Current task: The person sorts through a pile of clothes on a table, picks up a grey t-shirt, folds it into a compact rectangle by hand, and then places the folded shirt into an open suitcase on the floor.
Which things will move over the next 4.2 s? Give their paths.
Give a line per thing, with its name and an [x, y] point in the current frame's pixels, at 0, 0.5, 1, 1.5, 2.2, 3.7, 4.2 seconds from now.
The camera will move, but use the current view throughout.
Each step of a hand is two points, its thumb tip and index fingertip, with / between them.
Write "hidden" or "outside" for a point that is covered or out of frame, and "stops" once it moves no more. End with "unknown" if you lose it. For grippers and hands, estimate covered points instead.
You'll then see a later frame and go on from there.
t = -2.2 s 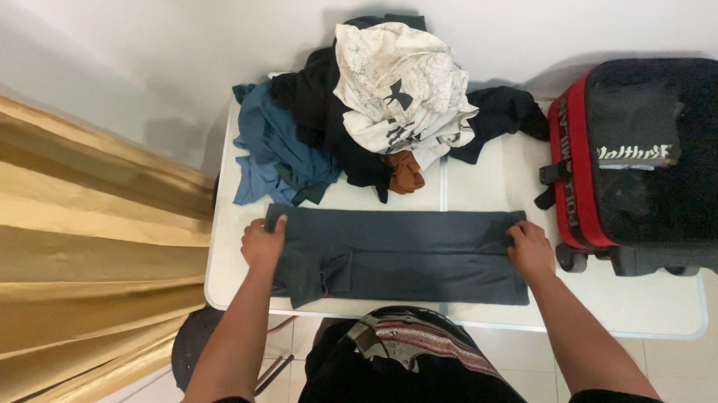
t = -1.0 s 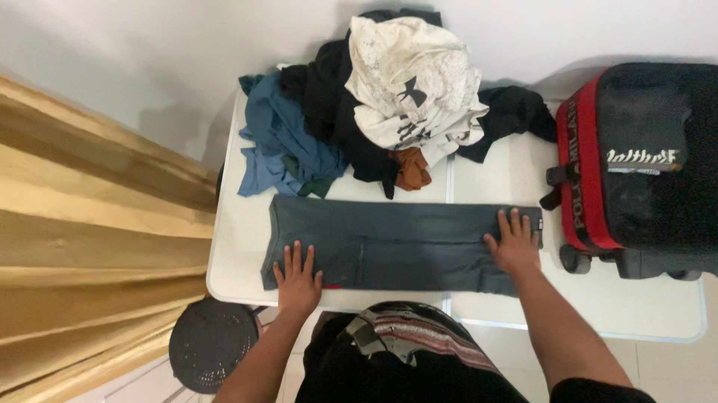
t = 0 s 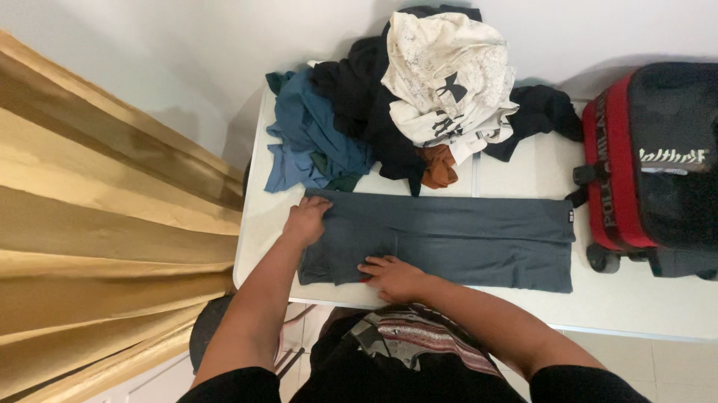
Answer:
left hand: [315, 220]/[330, 204] [350, 231]/[346, 204] [346, 247]/[338, 221] [354, 239]/[352, 210] [359, 227]/[354, 200] [360, 229]/[349, 200] [359, 226]/[348, 197]
right hand: [383, 295]/[370, 287] [369, 282]/[360, 261] [540, 258]/[562, 240] [352, 256]/[354, 221] [378, 249]/[387, 216] [473, 222]/[495, 201] [521, 243]/[539, 223]

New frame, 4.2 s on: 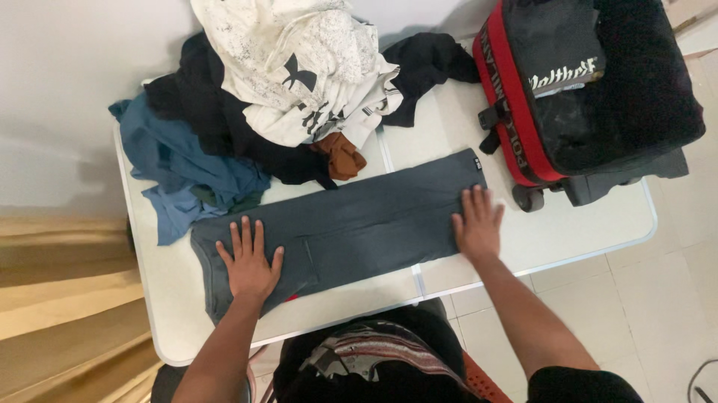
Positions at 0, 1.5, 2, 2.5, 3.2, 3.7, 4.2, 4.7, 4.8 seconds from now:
grey t-shirt with red lettering: [346, 233] [347, 235] [347, 231] [358, 234] [356, 231] [339, 227] [339, 227] [358, 221] [361, 225]
left hand: [279, 248]/[257, 220] [204, 225]/[199, 215] [199, 228]/[192, 221] [264, 263]/[242, 244] [277, 274]/[249, 257] [281, 274]/[260, 253] [275, 273]/[252, 252] [301, 292]/[293, 274] [297, 290]/[292, 279]
right hand: [450, 214]/[462, 189] [451, 181]/[455, 158] [456, 178]/[461, 153] [435, 206]/[450, 181] [218, 229]/[221, 211] [242, 250]/[232, 228] [444, 207]/[460, 181] [490, 218]/[501, 218] [495, 216]/[503, 217]

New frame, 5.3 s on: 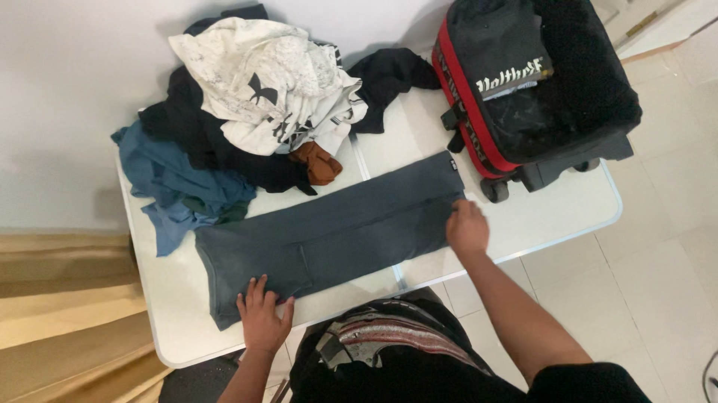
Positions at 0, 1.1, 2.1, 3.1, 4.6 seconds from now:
left hand: [288, 300]/[276, 299] [232, 316]/[206, 303] [304, 274]/[288, 250] [291, 323]/[273, 287] [221, 257]/[217, 252]
right hand: [450, 218]/[452, 208] [426, 214]/[432, 190] [329, 280]/[320, 248] [454, 238]/[457, 214] [430, 176]/[429, 182]

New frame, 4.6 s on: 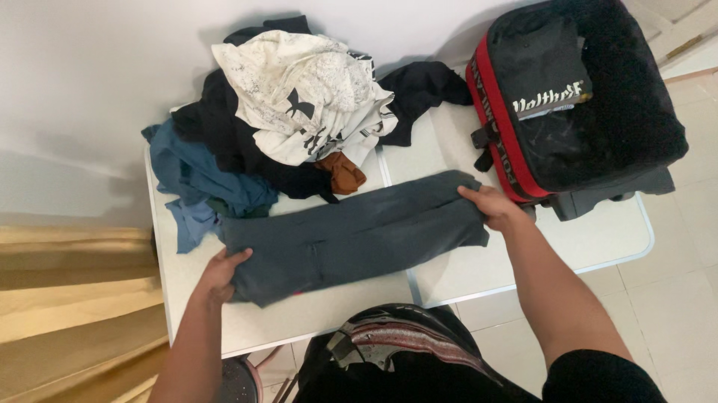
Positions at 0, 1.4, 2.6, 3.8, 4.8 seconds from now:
grey t-shirt with red lettering: [359, 235] [354, 260] [360, 251] stops
left hand: [248, 248]/[243, 243] [284, 293]/[274, 267] [275, 288]/[258, 266] [309, 286]/[294, 261] [315, 286]/[292, 262]
right hand: [459, 187]/[457, 192] [482, 271]/[478, 258] [455, 242]/[466, 217] [432, 281]/[435, 252] [389, 247]/[383, 223]

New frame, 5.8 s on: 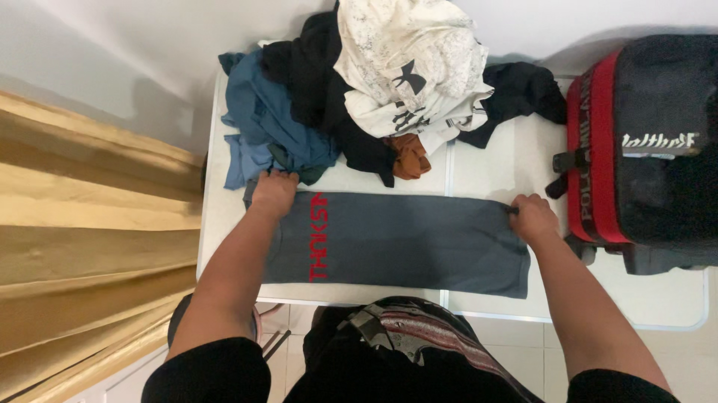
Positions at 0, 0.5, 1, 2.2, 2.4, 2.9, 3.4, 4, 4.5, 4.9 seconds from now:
grey t-shirt with red lettering: [393, 242] [393, 241] [389, 241] [388, 194] [382, 213] [387, 233] [390, 248] [392, 244] [403, 223] [403, 223]
left hand: [286, 193]/[293, 181] [291, 204]/[293, 187] [291, 202]/[295, 190] [273, 233]/[274, 221] [288, 254]/[288, 247] [288, 280]/[287, 274] [297, 239]/[282, 221] [306, 226]/[292, 203] [309, 210]/[294, 183] [278, 217]/[287, 191]
right hand: [512, 218]/[516, 207] [506, 227]/[531, 218] [507, 235]/[518, 237] [541, 218]/[542, 209] [539, 234]/[537, 226] [512, 269]/[530, 258] [508, 240]/[518, 226] [507, 240]/[515, 218] [502, 213]/[523, 186] [406, 235]/[408, 226]

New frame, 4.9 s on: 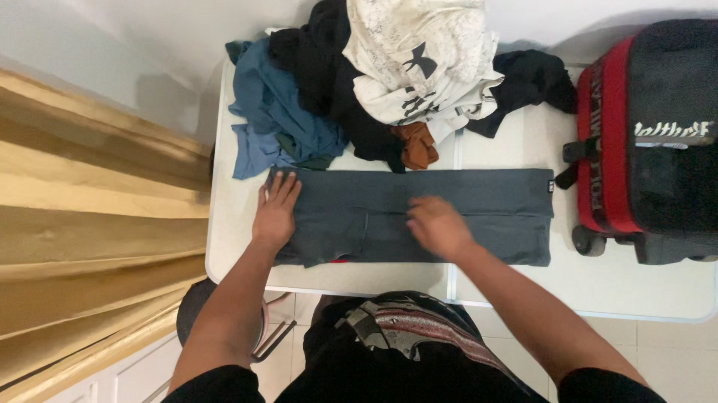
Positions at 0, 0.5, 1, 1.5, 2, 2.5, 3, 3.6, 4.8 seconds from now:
left hand: [286, 211]/[295, 184] [281, 207]/[299, 187] [280, 207]/[299, 188] [283, 204]/[300, 187] [299, 180]/[297, 177] [293, 180]/[297, 172] [316, 192]/[316, 178] [360, 215]/[350, 186] [368, 222]/[354, 187]
right hand: [415, 228]/[417, 219] [345, 278]/[328, 264] [346, 284]/[335, 274] [347, 253]/[336, 241] [390, 206]/[384, 188] [392, 204]/[385, 190] [371, 238]/[365, 224] [458, 204]/[456, 200] [537, 262]/[556, 257]

